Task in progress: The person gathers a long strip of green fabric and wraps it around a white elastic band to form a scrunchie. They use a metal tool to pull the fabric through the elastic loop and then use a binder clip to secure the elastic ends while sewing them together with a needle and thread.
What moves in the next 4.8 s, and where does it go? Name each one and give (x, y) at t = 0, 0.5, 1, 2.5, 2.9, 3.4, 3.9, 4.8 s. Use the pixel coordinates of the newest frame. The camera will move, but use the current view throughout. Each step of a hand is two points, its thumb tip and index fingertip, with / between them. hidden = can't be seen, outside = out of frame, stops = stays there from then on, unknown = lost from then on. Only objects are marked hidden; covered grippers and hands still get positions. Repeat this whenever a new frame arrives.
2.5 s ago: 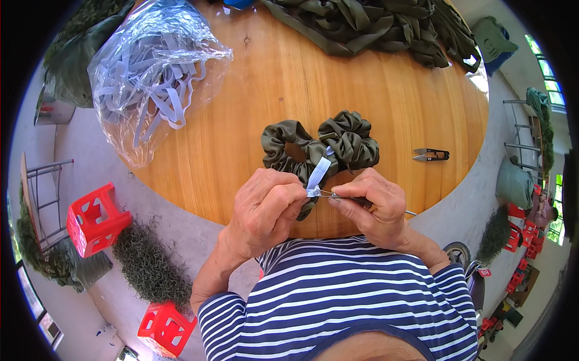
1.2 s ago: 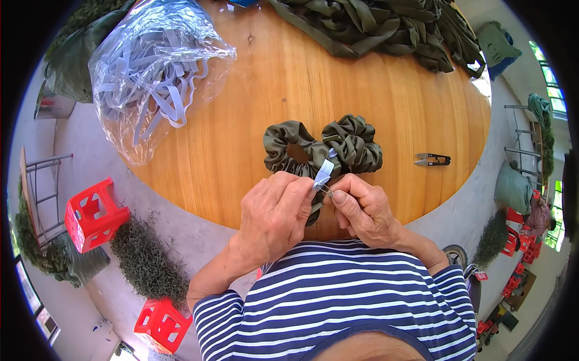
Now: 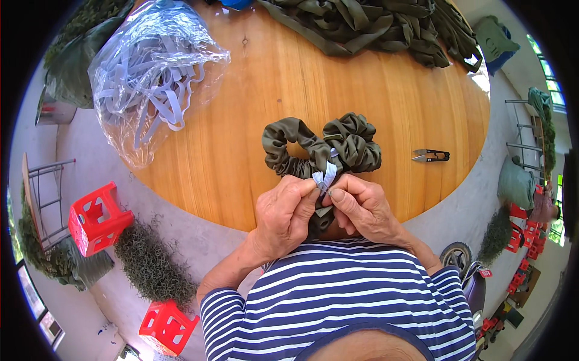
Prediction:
green scrunchie with white elastic: (320, 219) (324, 218) (319, 220) (333, 215) (324, 207) (326, 218) (328, 213) (327, 227)
left hand: (318, 191)/(317, 186) (318, 201)/(322, 192) (315, 186)/(318, 179) (319, 199)/(321, 196) (322, 183)/(324, 172) (323, 186)/(320, 182) (321, 178)/(320, 171) (336, 190)/(329, 199)
right hand: (332, 193)/(331, 205) (327, 194)/(326, 200) (336, 185)/(333, 200) (336, 178)/(335, 183) (339, 191)/(334, 187) (332, 193)/(330, 193) (333, 180)/(332, 181) (353, 187)/(347, 205)

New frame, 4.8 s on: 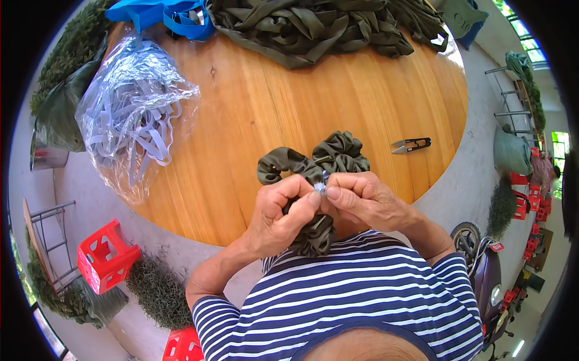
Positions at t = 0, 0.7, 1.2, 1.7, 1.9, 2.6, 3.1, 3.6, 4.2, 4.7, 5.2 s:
green scrunchie with white elastic: (313, 233) (318, 207) (317, 209) (319, 205) (319, 207) (300, 208) (285, 208) (287, 241) (284, 246) stops
long metal threading rod: hidden hidden hidden hidden hidden (349, 195) (375, 97) (351, 101) stops
black thread snips: (412, 145) (412, 145) (412, 145) (412, 145) (412, 145) (412, 145) (412, 145) (412, 145) (412, 145) (420, 157) (321, 202)
left hand: (316, 198)/(313, 207) (311, 186)/(311, 188) (310, 193)/(309, 191) (313, 177)/(312, 172) (313, 183)/(313, 177) (304, 197)/(308, 192) (276, 171)/(279, 174) (295, 204)/(299, 212) (287, 218)/(291, 220) (293, 222)/(298, 219) (297, 231)/(300, 226)
right hand: (330, 192)/(329, 210) (320, 189)/(321, 196) (320, 184)/(322, 194) (323, 177)/(325, 193) (318, 180)/(319, 190) (353, 187)/(367, 208) (336, 109)/(340, 103) (305, 179)/(297, 165) (400, 146)/(403, 116) (422, 161)/(413, 154) (327, 194)/(325, 220)

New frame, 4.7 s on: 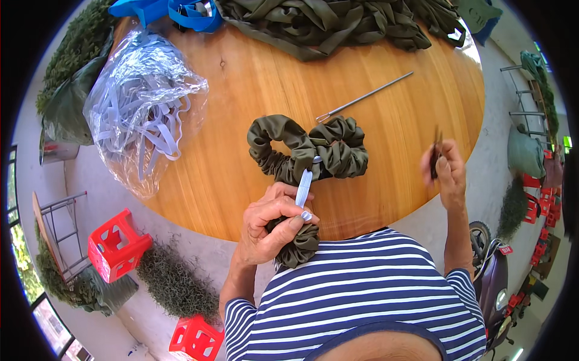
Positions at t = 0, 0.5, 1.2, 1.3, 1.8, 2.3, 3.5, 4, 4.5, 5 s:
green scrunchie with white elastic: (296, 244) (296, 247) (296, 249) (296, 249) (327, 240) (337, 225) (344, 227) (336, 227) (344, 224) (347, 206)
black thread snips: (435, 155) (333, 200) (340, 206) (371, 153) (369, 99) stops
left hand: (304, 221)/(309, 218) (308, 229)/(311, 224) (309, 233)/(310, 225) (307, 234)/(309, 227) (330, 227)/(331, 221) (328, 211)/(329, 204) (328, 204)/(324, 182) (326, 191)/(327, 192) (342, 216)/(338, 201) (342, 203)/(336, 178)
right hand: (437, 160)/(428, 152) (339, 192)/(336, 217) (344, 199)/(349, 210) (375, 159)/(373, 161) (330, 209)/(327, 202) (336, 199)/(326, 191) (356, 183)/(352, 179) (336, 196)/(338, 194) (346, 204)/(354, 196) (347, 181)/(358, 183)

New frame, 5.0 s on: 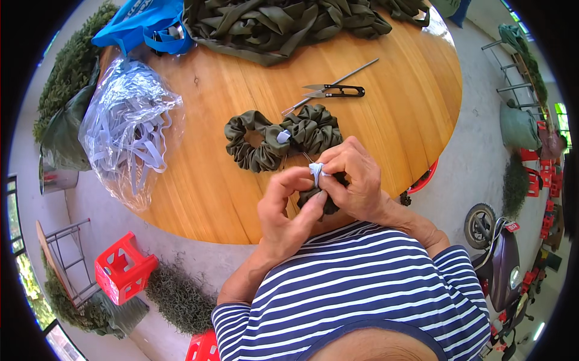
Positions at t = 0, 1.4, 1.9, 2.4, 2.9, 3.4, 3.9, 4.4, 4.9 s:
green scrunchie with white elastic: (323, 196) (341, 212) (333, 192) (459, 142) hidden hidden hidden hidden hidden
green scrunchie with white elastic: (255, 141) (255, 141) (255, 141) (255, 141) (255, 141) (264, 151) (254, 170) (248, 204) (265, 209)
bunch of gathered green scrunchies: (313, 129) (313, 129) (313, 129) (313, 129) (301, 135) (313, 149) (299, 129) (320, 156) (343, 169)
black binder clip: (294, 148) (294, 148) (294, 148) (294, 148) hidden hidden hidden (312, 185) (331, 189)
left hand: (318, 194)/(308, 170) (325, 204)/(327, 200) (297, 193)/(296, 194) (298, 190)/(296, 187) (244, 135)/(229, 109) (286, 153)/(286, 144) (273, 178)/(271, 172) (256, 185)/(256, 193) (276, 184)/(277, 194)
right hand: (321, 172)/(330, 172) (339, 202)/(348, 199) (357, 200)/(370, 200) (471, 150)/(473, 152) (292, 137)/(296, 126) (301, 129)/(306, 130) (301, 152)/(291, 139) (332, 165)/(317, 162) (325, 160)/(323, 168)

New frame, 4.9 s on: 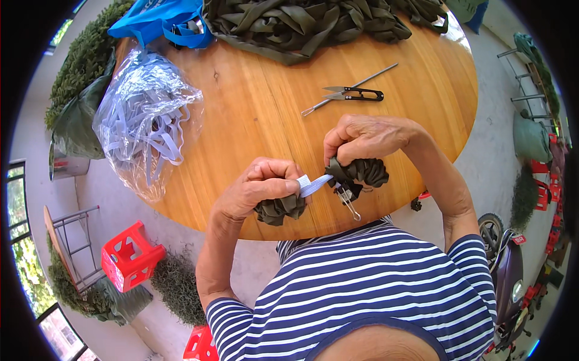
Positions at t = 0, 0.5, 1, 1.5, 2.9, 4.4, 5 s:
green scrunchie with white elastic: (280, 206) (308, 206) (304, 217) (304, 220) (299, 223) (314, 221) (324, 217)
bunch of gathered green scrunchies: (358, 171) (345, 150) (363, 150) (324, 136) stops
black thread snips: (355, 94) (355, 94) (355, 94) (355, 94) (344, 177) (360, 136) (336, 100)
black binder clip: (346, 190) (342, 176) (363, 180) (341, 154) stops
left hand: (293, 182)/(293, 192) (305, 174)/(314, 183) (309, 193)/(312, 204) (297, 194)/(305, 204) (275, 186)/(290, 194) (297, 188)/(312, 198) (316, 194)/(326, 202)
right hand: (341, 161)/(339, 169) (343, 155)/(325, 131) (342, 176)/(352, 165) (325, 142)/(320, 117) (354, 175)/(347, 196) (357, 144)/(355, 140) (337, 191)/(338, 193)

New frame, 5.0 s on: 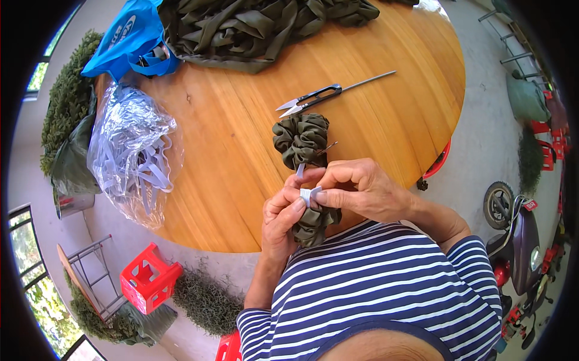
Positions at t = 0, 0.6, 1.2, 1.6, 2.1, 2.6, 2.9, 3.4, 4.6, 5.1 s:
green scrunchie with white elastic: (314, 222) (319, 214) (315, 209) (316, 207) (303, 207) (323, 222) (317, 216) (312, 208) (305, 209) (323, 208)
left hand: (301, 202)/(313, 208) (306, 200)/(313, 199) (307, 193)/(305, 191) (316, 195)/(310, 183) (278, 223)/(263, 206) (314, 200)/(305, 173) (308, 193)/(310, 185) (297, 192)/(297, 189) (319, 206)/(313, 201) (308, 181)/(312, 181)
right hand: (322, 196)/(325, 196) (321, 190)/(315, 182) (319, 190)/(315, 185) (324, 181)/(321, 181) (329, 199)/(329, 192) (326, 185)/(325, 183) (318, 185)/(319, 183) (308, 174)/(313, 177) (326, 185)/(331, 185) (321, 178)/(330, 176)

